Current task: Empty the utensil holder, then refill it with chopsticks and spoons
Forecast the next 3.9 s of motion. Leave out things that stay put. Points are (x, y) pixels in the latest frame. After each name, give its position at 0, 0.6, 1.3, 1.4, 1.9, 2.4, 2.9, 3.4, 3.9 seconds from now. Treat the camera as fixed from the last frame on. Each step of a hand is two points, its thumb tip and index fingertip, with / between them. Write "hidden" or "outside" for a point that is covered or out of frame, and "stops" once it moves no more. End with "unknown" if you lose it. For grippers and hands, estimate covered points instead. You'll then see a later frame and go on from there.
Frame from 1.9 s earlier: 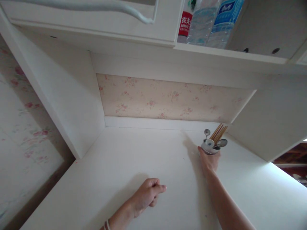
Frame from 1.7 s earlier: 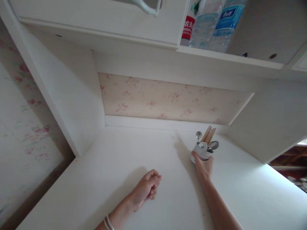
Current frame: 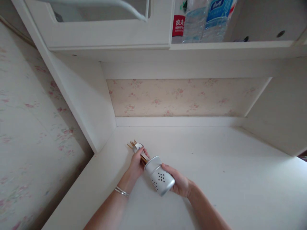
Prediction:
perforated metal utensil holder: (159, 176) (162, 171) (161, 170) stops
white ceramic spoon: (139, 149) (141, 143) (143, 139) stops
left hand: (145, 147)/(145, 149) (133, 132)/(130, 135) (136, 132)/(134, 130) (135, 131)/(132, 129) (135, 137)/(135, 136) unknown

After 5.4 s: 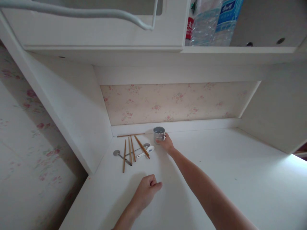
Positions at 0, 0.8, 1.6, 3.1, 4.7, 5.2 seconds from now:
wooden chopstick: (132, 135) (132, 135) (132, 135) (132, 135) (134, 139) (141, 156)
wooden chopstick: (142, 147) (142, 147) (142, 147) (142, 147) (145, 152) (153, 173)
wooden chopstick: (141, 147) (141, 147) (141, 147) (141, 147) (145, 152) (153, 173)
wooden chopstick: (133, 149) (133, 149) (133, 149) (133, 149) (135, 159) hidden
wooden chopstick: (130, 150) (130, 150) (130, 150) (130, 150) (132, 160) hidden
wooden chopstick: (125, 156) (125, 156) (125, 156) (125, 156) (123, 165) (124, 187)
white ceramic spoon: (146, 151) (146, 151) (146, 151) (146, 151) (146, 152) (156, 161)
metal spoon: (122, 157) (122, 157) (122, 157) (122, 157) (126, 163) (122, 163)
slender metal spoon: (139, 149) (139, 149) (139, 149) (139, 149) (137, 149) (148, 158)
left hand: (161, 183)/(152, 186) (165, 185)/(155, 189) (165, 188)/(157, 192) (165, 188)/(157, 192) (147, 140)/(141, 139) (156, 161)/(149, 154)

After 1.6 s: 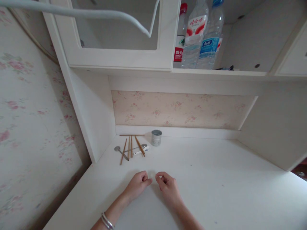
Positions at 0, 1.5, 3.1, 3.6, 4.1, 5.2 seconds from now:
wooden chopstick: (132, 135) (132, 135) (134, 138) (137, 153) (129, 163) (129, 171)
wooden chopstick: (140, 146) (140, 146) (141, 151) (146, 168) (135, 184) (134, 190)
wooden chopstick: (139, 146) (139, 146) (141, 151) (145, 167) (133, 182) (132, 188)
wooden chopstick: (132, 146) (132, 146) (132, 155) hidden hidden hidden
wooden chopstick: (129, 148) (129, 148) (129, 156) hidden hidden hidden
wooden chopstick: (123, 151) (123, 151) (121, 159) (119, 177) (115, 207) (116, 201)
white ceramic spoon: (142, 150) (142, 150) (141, 152) (149, 159) (140, 168) (141, 179)
metal spoon: (121, 152) (121, 152) (129, 155) (127, 153) (116, 159) (118, 156)
slender metal spoon: (136, 148) (136, 148) (137, 148) (145, 157) (145, 164) (143, 166)
left hand: (152, 179)/(145, 181) (152, 180)/(146, 182) (145, 141)/(140, 139) (149, 158)/(144, 152) (140, 171)/(137, 162) (141, 184)/(139, 169)
right hand: (156, 175)/(155, 177) (155, 179)/(152, 181) (156, 175)/(152, 177) (155, 177)/(152, 180) (154, 182)/(151, 184) (157, 143)/(160, 134)

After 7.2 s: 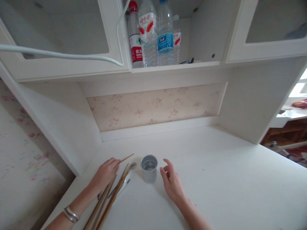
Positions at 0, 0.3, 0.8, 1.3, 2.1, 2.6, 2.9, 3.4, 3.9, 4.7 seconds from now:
wooden chopstick: (122, 161) (130, 141) (147, 148) (147, 152) (152, 151) stops
wooden chopstick: (114, 196) (114, 196) (114, 196) (114, 196) (114, 196) (114, 196) (107, 207) (113, 200) (141, 148) (152, 149)
left hand: (118, 164)/(122, 163) (131, 142)/(130, 140) (149, 147)/(149, 148) (150, 152)/(150, 153) (155, 174)/(147, 158) (155, 176)/(149, 162) (155, 176)/(149, 163) (155, 177)/(148, 163) stops
right hand: (162, 169)/(163, 160) (161, 169)/(161, 162) (161, 170)/(160, 163) (161, 170)/(160, 164) (149, 181)/(147, 180) (100, 199)/(109, 198) (106, 199)/(112, 197) (113, 192)/(116, 190) (133, 155)/(140, 140) (150, 152)/(149, 157)

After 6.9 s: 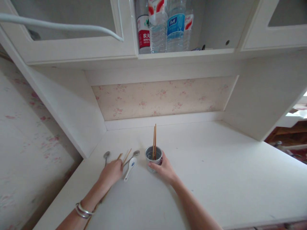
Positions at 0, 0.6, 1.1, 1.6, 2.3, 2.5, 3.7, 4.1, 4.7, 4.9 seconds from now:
wooden chopstick: (120, 169) (146, 127) (153, 141) (153, 141) hidden hidden hidden hidden hidden hidden
wooden chopstick: (102, 183) (102, 183) (102, 183) (102, 183) (102, 183) (102, 183) (114, 165) (140, 136) (159, 139) (157, 141)
left hand: (122, 164)/(122, 168) (146, 126)/(148, 126) (153, 141)/(154, 143) (154, 146)/(154, 143) (158, 161)/(155, 151) unknown
right hand: (149, 164)/(153, 150) (149, 165)/(153, 150) (150, 165)/(154, 149) (150, 165)/(153, 149) (148, 157)/(147, 149) (111, 170)/(109, 170) (114, 163)/(112, 159) (137, 139)/(141, 132) (158, 140)/(156, 142) (157, 143)/(155, 145)

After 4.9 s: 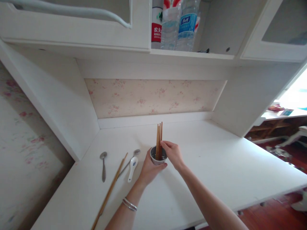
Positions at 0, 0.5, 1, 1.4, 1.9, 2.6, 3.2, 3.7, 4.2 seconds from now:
wooden chopstick: (114, 183) (114, 183) (114, 183) (115, 181) (116, 180) (124, 160) (161, 135) (159, 139) (159, 140)
left hand: (166, 164)/(157, 148) (167, 164)/(158, 148) (152, 168)/(149, 158) (116, 178)/(113, 183) (118, 178)/(113, 183) (126, 151)/(123, 156) (162, 134)/(160, 135) (159, 140)/(158, 141) (160, 142)/(158, 142)
right hand: (162, 142)/(159, 143) (161, 148)/(159, 142) (158, 164)/(159, 149) stops

